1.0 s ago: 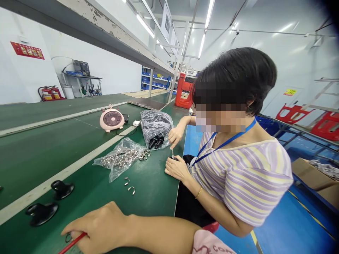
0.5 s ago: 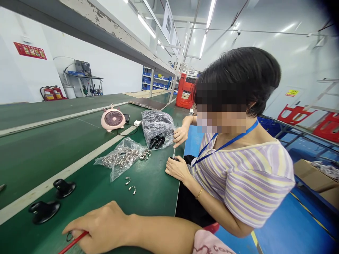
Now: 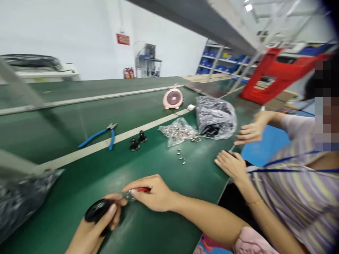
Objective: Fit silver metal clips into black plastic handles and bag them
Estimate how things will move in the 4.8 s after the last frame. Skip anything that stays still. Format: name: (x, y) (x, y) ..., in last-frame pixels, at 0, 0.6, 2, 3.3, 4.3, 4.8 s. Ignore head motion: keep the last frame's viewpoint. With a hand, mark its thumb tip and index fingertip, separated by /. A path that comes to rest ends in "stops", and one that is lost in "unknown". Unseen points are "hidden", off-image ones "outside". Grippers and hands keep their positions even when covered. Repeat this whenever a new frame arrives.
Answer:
black plastic handle: (100, 214) (100, 216) (100, 220) (103, 238) (109, 238) (107, 240)
red-handled tweezers: (139, 190) (129, 206) (130, 199) (108, 247) (118, 225) (111, 231)
silver metal clip: (129, 195) (119, 210) (120, 212) (99, 236) (108, 238) (102, 244)
left hand: (113, 205)/(118, 203) (118, 209)/(117, 213) (121, 214)/(116, 216) (119, 231)/(121, 227) (117, 236)/(114, 228) (117, 234)/(110, 233)
right hand: (132, 193)/(122, 191) (123, 207)/(111, 204) (123, 222)/(116, 209) (107, 244)/(92, 235) (117, 226)/(110, 231) (103, 252)/(101, 238)

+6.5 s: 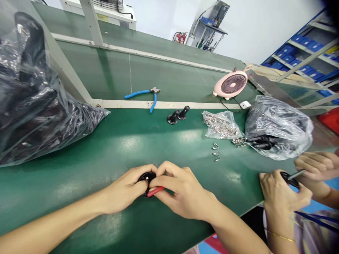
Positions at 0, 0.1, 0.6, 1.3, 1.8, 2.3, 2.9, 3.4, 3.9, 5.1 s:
black plastic handle: (147, 183) (147, 183) (146, 182) (145, 183) (146, 187) (145, 188) (142, 186) (145, 183) (143, 183) (146, 171)
red-handled tweezers: (156, 190) (156, 190) (153, 190) (190, 181) (173, 188) (170, 191) (161, 186) (175, 186) (155, 186) (183, 164)
left hand: (148, 184)/(155, 188) (148, 183)/(154, 189) (147, 182)/(151, 188) (154, 187)/(157, 187) (153, 209)/(157, 187) (153, 202)/(152, 190) (152, 198)/(150, 186) (152, 197)/(149, 186) (147, 198)/(149, 185) (151, 176)/(154, 167)
right hand: (154, 190)/(151, 191) (153, 190)/(149, 192) (151, 187)/(148, 190) (182, 180)/(171, 183) (159, 189)/(156, 193) (156, 190)/(152, 192) (148, 183)/(148, 188) (158, 184)/(152, 187) (147, 180)/(144, 186) (178, 163)/(167, 165)

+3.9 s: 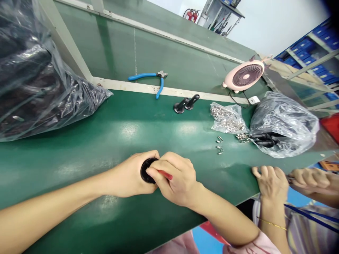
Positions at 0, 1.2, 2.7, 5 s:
black plastic handle: (149, 170) hidden (181, 162) hidden
black plastic handle: hidden hidden (305, 158) (329, 164)
red-handled tweezers: (163, 174) (198, 154) (182, 170) (325, 160)
left hand: (153, 185)/(155, 172) (159, 164)/(163, 155) (161, 168)/(157, 174) unknown
right hand: (155, 167)/(151, 173) (192, 153)/(180, 153) (174, 169)/(173, 174) (301, 162)/(310, 166)

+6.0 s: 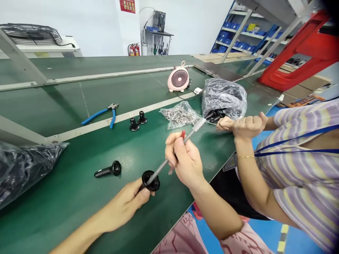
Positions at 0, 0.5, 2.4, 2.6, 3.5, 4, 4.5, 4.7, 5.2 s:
black plastic handle: (150, 181) (149, 185) (153, 191) (145, 196) (137, 183) (137, 180) stops
red-handled tweezers: (181, 140) (208, 157) (177, 152) (234, 123) (176, 116) (178, 116) (169, 119) (168, 121) (190, 121)
long metal rod tool: (176, 152) (203, 165) (184, 156) (253, 113) (176, 121) (177, 122) (165, 127) (149, 133) (149, 133)
left hand: (150, 188)/(150, 196) (144, 186)/(146, 188) (149, 197)/(147, 202) (144, 196)/(139, 202) (141, 183)/(146, 182) (142, 184)/(146, 182) (142, 183)/(144, 183) (142, 184)/(145, 182) (142, 182)/(142, 182)
right hand: (178, 137)/(167, 143) (202, 159)/(189, 172) (165, 159)/(162, 171) (242, 99)/(223, 115) (172, 115)/(169, 121) (170, 115)/(170, 119) (162, 123)/(162, 119) (162, 124)/(162, 119) (181, 122)/(180, 122)

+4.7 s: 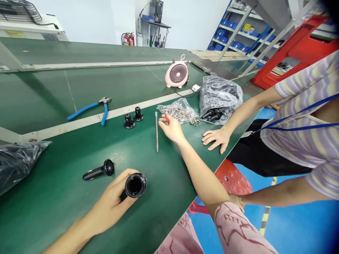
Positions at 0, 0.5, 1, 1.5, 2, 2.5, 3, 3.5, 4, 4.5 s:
black plastic handle: (135, 186) (133, 185) (129, 185) (128, 190) (128, 188) (129, 188) (129, 191) (126, 187) (123, 190) (125, 190)
red-handled tweezers: (167, 119) (190, 119) (181, 139) (177, 143) (163, 162) (164, 161) (139, 184) (135, 185) (130, 183) (138, 185)
silver metal clip: hidden hidden hidden hidden (156, 161) (157, 161) (127, 192) (129, 188) (122, 190) (125, 188)
left hand: (139, 189)/(142, 187) (139, 187)/(138, 187) (137, 189)/(139, 183) (130, 195)/(138, 188) (133, 192)/(139, 182) (134, 192)/(140, 182) (134, 194)/(140, 188) (126, 192)/(136, 187) (127, 187)/(132, 189) (130, 186)/(137, 187)
right hand: (160, 122)/(160, 117) (181, 121)/(180, 121) (179, 146)/(176, 141) (173, 146)/(171, 141) (157, 166)/(156, 158) (158, 165)/(157, 158) (130, 201)/(126, 186) (125, 198)/(121, 185) (122, 197)/(118, 184) (135, 189)/(129, 191)

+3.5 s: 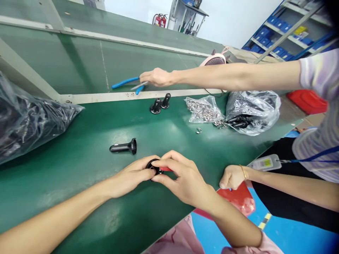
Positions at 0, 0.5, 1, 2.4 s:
red-handled tweezers: (165, 169) (163, 165) (186, 170) (155, 167)
left hand: (154, 172)/(163, 171) (155, 168)/(159, 171) (158, 168)/(164, 170) (152, 167)/(154, 170)
right hand: (154, 178)/(151, 165) (156, 176)/(151, 163) (186, 173)/(174, 173) (153, 167)/(157, 171)

